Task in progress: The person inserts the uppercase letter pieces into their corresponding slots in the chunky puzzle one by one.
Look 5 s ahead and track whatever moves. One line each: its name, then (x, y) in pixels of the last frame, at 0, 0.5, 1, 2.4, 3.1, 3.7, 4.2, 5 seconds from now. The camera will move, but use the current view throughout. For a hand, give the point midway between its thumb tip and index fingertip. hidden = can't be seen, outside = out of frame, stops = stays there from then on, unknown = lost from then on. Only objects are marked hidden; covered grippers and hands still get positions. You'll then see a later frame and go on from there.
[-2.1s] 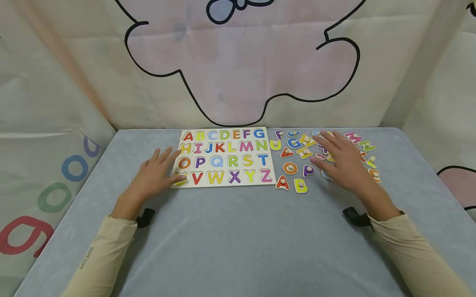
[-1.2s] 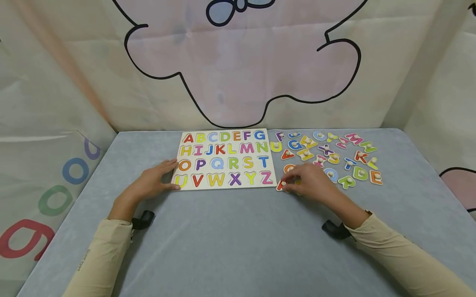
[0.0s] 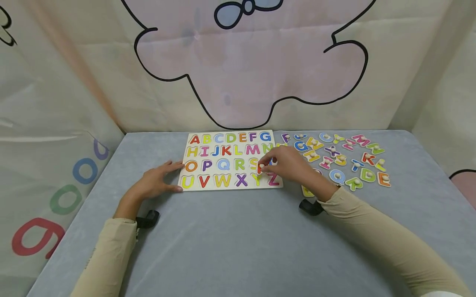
red letter A piece: (261, 168) (243, 158) (225, 150) (193, 139) stops
right hand: (263, 168) (246, 159) (227, 150) (196, 139) (196, 139) (196, 140) (219, 141) (313, 136)

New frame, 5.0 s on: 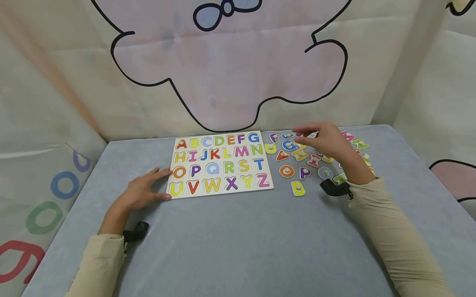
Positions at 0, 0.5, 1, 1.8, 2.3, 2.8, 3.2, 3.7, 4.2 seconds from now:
yellow letter B piece: (298, 188) (298, 188) (298, 189) (297, 185) (273, 179) (269, 179) (262, 174) (234, 160) (219, 153)
right hand: (298, 135) (317, 157) (304, 186) (301, 186) (279, 180) (273, 181) (265, 175) (237, 161) (219, 152)

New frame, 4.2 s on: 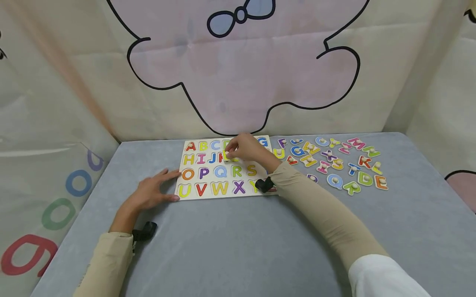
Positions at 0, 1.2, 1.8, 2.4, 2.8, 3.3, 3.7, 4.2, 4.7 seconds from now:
yellow letter B piece: (228, 156) (203, 146) stops
right hand: (228, 156) (206, 145) (204, 145) (225, 144) (268, 154) (307, 143) (330, 142) (334, 156) (331, 156)

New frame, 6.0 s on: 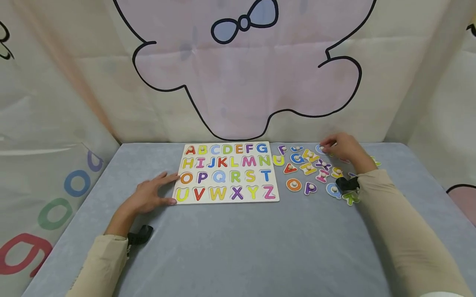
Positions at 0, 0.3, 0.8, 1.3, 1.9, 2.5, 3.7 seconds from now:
light blue letter C piece: (321, 149) (318, 149) (315, 148) (293, 143) (253, 146) (226, 149) (214, 149)
right hand: (327, 149) (324, 149) (322, 148) (298, 143) (257, 146) (229, 150) (218, 148)

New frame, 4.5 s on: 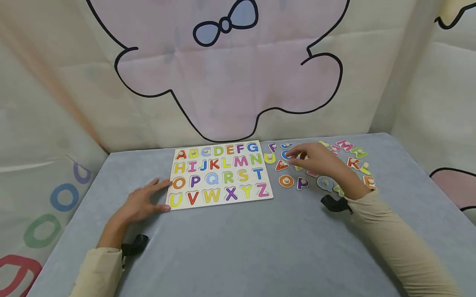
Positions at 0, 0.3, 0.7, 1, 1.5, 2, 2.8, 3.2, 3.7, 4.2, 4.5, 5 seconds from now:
green letter D piece: hidden (354, 179) (354, 179) (353, 178) (341, 171) (289, 171) (262, 176) (253, 170) (227, 156) (218, 151) stops
right hand: (292, 160) (333, 163) (356, 177) (358, 181) (347, 175) (295, 173) (267, 177) (256, 170) (229, 157) (220, 151) (225, 146) (273, 150)

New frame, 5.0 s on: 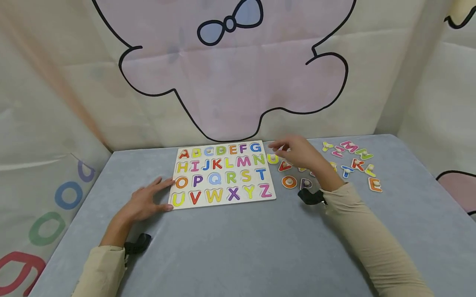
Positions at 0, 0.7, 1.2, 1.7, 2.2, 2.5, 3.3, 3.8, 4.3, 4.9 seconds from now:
orange letter E piece: (375, 185) (375, 185) (375, 185) (374, 182) (369, 181) (358, 178) (350, 171) (322, 162) (303, 158) (274, 157)
right hand: (276, 151) (311, 154) (339, 150) (373, 177) (375, 183) (364, 179) (353, 172) (326, 164) (307, 160) (278, 159)

